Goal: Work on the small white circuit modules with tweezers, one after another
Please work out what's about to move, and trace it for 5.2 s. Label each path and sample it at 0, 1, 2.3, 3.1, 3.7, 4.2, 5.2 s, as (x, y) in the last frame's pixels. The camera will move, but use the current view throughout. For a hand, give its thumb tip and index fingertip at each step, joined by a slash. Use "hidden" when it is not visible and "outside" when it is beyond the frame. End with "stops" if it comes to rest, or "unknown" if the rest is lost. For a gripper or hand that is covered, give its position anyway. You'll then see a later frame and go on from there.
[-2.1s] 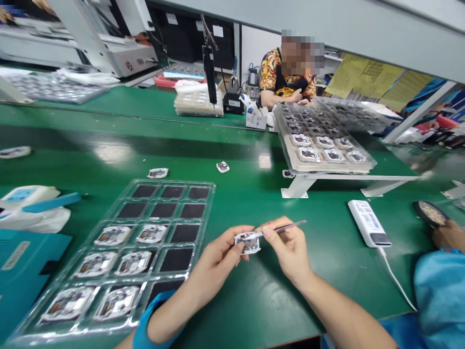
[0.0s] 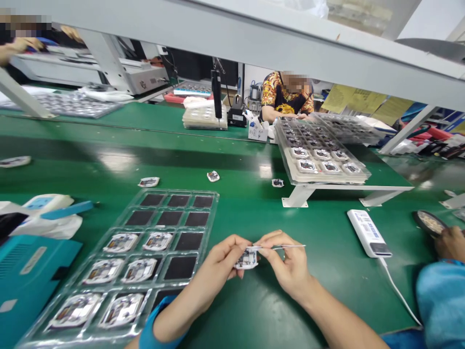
small white circuit module: (246, 258) (247, 259) (246, 257) (249, 257) (247, 253) (247, 253) (247, 247)
left hand: (253, 242)/(251, 253) (254, 242)/(251, 255) (255, 241)/(252, 253) (258, 249)/(258, 252) (257, 245)/(257, 248) (254, 243)/(254, 247) (253, 257)/(251, 243)
right hand: (261, 248)/(259, 251) (264, 248)/(262, 251) (264, 246)/(263, 249) (266, 246)/(265, 251) (266, 243)/(266, 244) (265, 247)/(263, 249) (268, 243)/(269, 242)

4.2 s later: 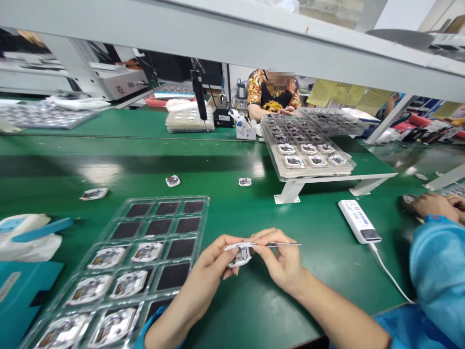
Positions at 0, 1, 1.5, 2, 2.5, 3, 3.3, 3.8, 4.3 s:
metal tweezers: (275, 244) (278, 240) (263, 248) (267, 250) (277, 251) (280, 239) (285, 225) (274, 227) (266, 270)
small white circuit module: (239, 254) (240, 249) (184, 182) (172, 184) stops
small white circuit module: (173, 180) (173, 180) (169, 175) (167, 173) (265, 224) stops
small white circuit module: (245, 181) (245, 181) (245, 181) (245, 181) (245, 181) (262, 185) (303, 239) (249, 257) (229, 253)
left hand: (245, 244)/(246, 247) (245, 257)/(244, 243) (185, 176)/(180, 168) (180, 173)/(175, 165) (252, 200)/(250, 187) (244, 188)/(237, 184) (253, 234)/(247, 215) (250, 260)/(247, 237) (252, 264)/(248, 236)
right hand: (255, 246)/(254, 248) (259, 242)/(259, 241) (250, 248)/(251, 249) (251, 252)/(250, 250) (261, 251)/(260, 249) (269, 239)/(268, 237) (273, 223)/(271, 223) (264, 225)/(264, 227) (242, 270)/(235, 272)

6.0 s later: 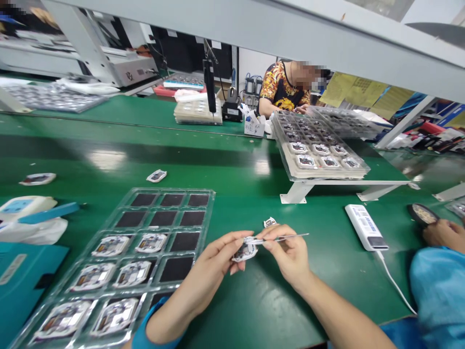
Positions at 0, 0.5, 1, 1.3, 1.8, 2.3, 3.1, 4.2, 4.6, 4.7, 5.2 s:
left hand: (247, 239)/(254, 236) (252, 249)/(254, 235) (253, 253)/(254, 235) (254, 253)/(256, 234) (252, 244)/(253, 235) (248, 236)/(252, 236) (248, 244)/(255, 238) (251, 252)/(255, 237) (249, 242)/(254, 237) (245, 237)/(252, 236) (249, 237)/(252, 247)
right hand: (265, 240)/(265, 242) (265, 231)/(267, 234) (267, 231)/(269, 232) (267, 232)/(269, 233) (266, 234)/(267, 236) (264, 239)/(266, 238) (264, 232)/(266, 235) (264, 233)/(266, 237) stops

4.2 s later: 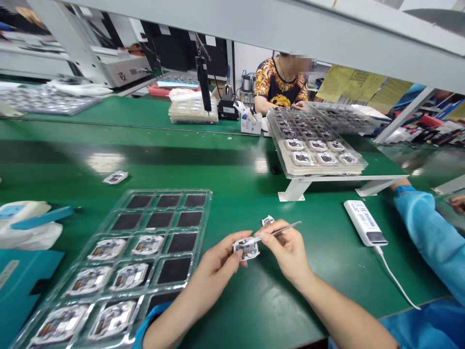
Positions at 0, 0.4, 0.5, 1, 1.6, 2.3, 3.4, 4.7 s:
metal tweezers: (277, 231) (277, 232) (279, 229) (276, 234) (282, 266) (274, 235) (276, 234) (281, 236)
small white circuit module: (246, 248) (246, 248) (244, 247) (244, 253) (239, 255) (240, 256) (242, 256) (242, 251)
left hand: (248, 251)/(252, 236) (245, 241)/(251, 237) (241, 236)/(249, 236) (245, 236)/(249, 246) (245, 239)/(244, 247) (245, 238)/(247, 247) (246, 241)/(247, 249) (250, 245)/(251, 242)
right hand: (261, 233)/(263, 236) (260, 234)/(262, 235) (263, 232)/(263, 233) (261, 235)/(263, 236) (254, 264)/(250, 267) (259, 237)/(261, 238) (259, 238)/(262, 238) (263, 239)/(265, 238)

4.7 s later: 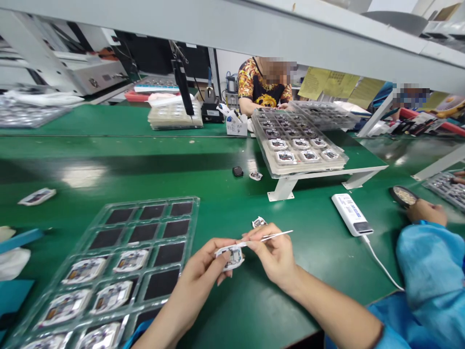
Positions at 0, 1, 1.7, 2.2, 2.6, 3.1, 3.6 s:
metal tweezers: (267, 238) (266, 247) (252, 238) (244, 246) stops
small white circuit module: (230, 257) (228, 259) (220, 232) (217, 195) (204, 178) (225, 190) (223, 202)
left hand: (237, 249)/(239, 247) (232, 248)/(236, 251) (229, 237)/(223, 227) (222, 199)/(218, 192) (213, 181)/(207, 177) (230, 197)/(226, 185) (228, 209)/(224, 196)
right hand: (249, 242)/(252, 241) (246, 251)/(246, 251) (241, 242)/(240, 243) (236, 255)/(235, 253) stops

